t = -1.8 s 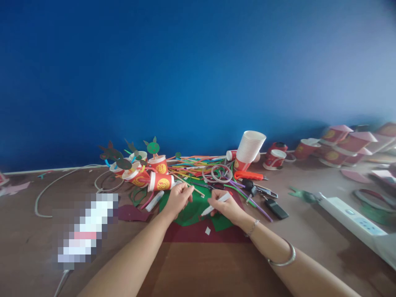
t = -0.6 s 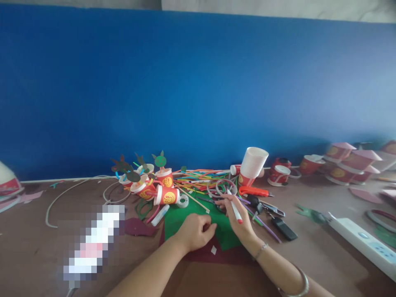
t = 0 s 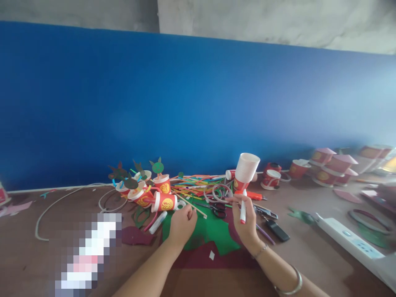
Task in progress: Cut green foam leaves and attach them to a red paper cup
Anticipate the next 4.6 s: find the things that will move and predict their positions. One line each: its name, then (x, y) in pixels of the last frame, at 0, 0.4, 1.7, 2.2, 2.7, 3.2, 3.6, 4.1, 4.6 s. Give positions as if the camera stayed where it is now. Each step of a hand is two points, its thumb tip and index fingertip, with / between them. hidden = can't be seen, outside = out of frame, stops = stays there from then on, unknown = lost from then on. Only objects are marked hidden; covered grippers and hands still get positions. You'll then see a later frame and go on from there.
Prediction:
white marker with red cap: (243, 207) (232, 207) (201, 190) (201, 199) (213, 198) (211, 204) (209, 200) (190, 197) (189, 200)
black-handled scissors: (217, 210) (217, 210) hidden hidden hidden hidden hidden (215, 210) (236, 232)
left hand: (194, 210)/(188, 220) (207, 225)/(206, 210) (199, 227)/(205, 230) (198, 209)/(198, 203) (198, 209)/(199, 208) (202, 214)/(204, 219) (199, 211)/(201, 214) (188, 208)/(187, 199) (211, 246)/(207, 233)
right hand: (234, 204)/(234, 199) (227, 209)/(223, 204) (203, 195)/(198, 190) (196, 202)/(200, 194) (212, 185)/(208, 200) (206, 195)/(211, 206) (208, 189)/(209, 206) (223, 216)/(215, 209) (229, 228)/(227, 231)

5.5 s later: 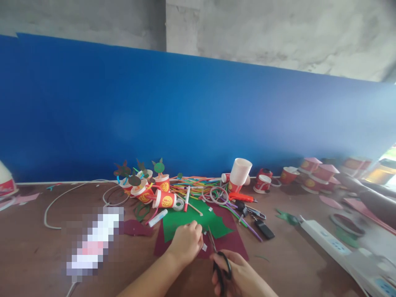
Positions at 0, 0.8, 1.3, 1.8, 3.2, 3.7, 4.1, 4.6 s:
black-handled scissors: (218, 260) (214, 249) (221, 247) (225, 235) (230, 231) (227, 231) (224, 227) (220, 225)
left hand: (198, 235)/(199, 236) (199, 234)/(199, 235) (198, 236)/(200, 236) (198, 236)/(200, 237) (201, 247)/(197, 243) (197, 228)/(201, 233) (199, 236)/(206, 239) (197, 240)/(203, 242)
right hand: (213, 252)/(215, 263) (209, 241)/(209, 254) (214, 237)/(217, 249) (221, 231)/(221, 242) (229, 228)/(229, 242) (226, 227)/(226, 241) (222, 224)/(221, 235) (220, 223)/(218, 234)

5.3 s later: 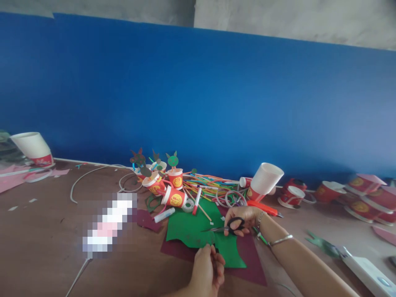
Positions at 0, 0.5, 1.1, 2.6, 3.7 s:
black-handled scissors: (228, 228) (229, 228) (224, 229) (225, 234) (217, 249)
left hand: (208, 245)/(212, 249) (203, 235)/(209, 249) (202, 235)/(207, 247) (199, 231)/(207, 247) (197, 228)/(202, 247)
right hand: (232, 228)/(226, 235) (235, 230)/(227, 235) (227, 231)/(221, 236) (225, 236)/(217, 240) (212, 243)/(214, 256)

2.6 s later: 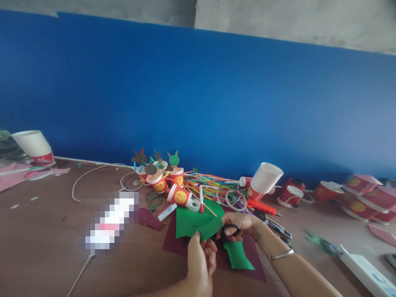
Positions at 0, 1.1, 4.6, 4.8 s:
black-handled scissors: (225, 232) (218, 246) (209, 213) (215, 213)
large green foam sheet: (204, 224) (207, 227) (220, 231) (220, 231)
left hand: (200, 229)/(208, 244) (199, 226)/(204, 245) (197, 229)/(199, 242) (199, 225)/(199, 238)
right hand: (225, 234)/(218, 238) (214, 240)/(215, 253) (208, 213)/(205, 220) (217, 217)/(208, 219)

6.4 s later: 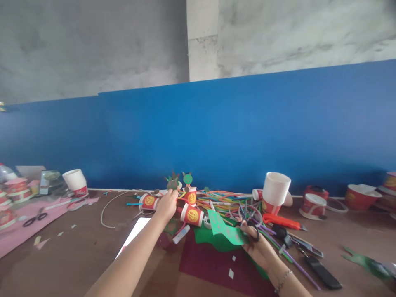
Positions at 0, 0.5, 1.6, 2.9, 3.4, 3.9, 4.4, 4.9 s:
green foam piece with drawn leaves: (225, 229) (224, 230) (224, 232) (223, 234) (223, 234) (222, 236) (222, 237) (222, 240)
red cup figure with brown horned head and blue straws: (148, 201) hidden (160, 197) (150, 203) (154, 202) (163, 197) (159, 196) (156, 200)
left hand: (171, 199)/(177, 196) (156, 194)/(158, 191) (157, 195)/(164, 182) (144, 198)/(139, 196) (154, 193)/(158, 189) (163, 190)/(163, 177) (158, 190)/(161, 182) (154, 194)/(158, 190)

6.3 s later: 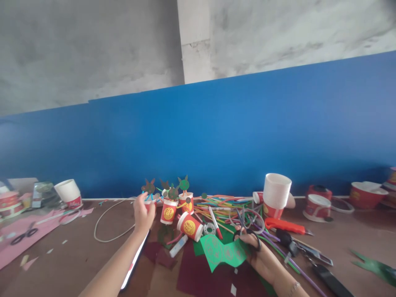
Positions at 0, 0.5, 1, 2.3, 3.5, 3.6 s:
red paper cup with pink straws: (191, 227) (190, 234) (152, 180) (148, 177) (181, 222) (181, 223)
left hand: (151, 202)/(149, 196) (188, 215)/(186, 215) (148, 175)/(150, 175) (149, 180)/(149, 181) (180, 218)/(182, 213) (180, 219)/(183, 210)

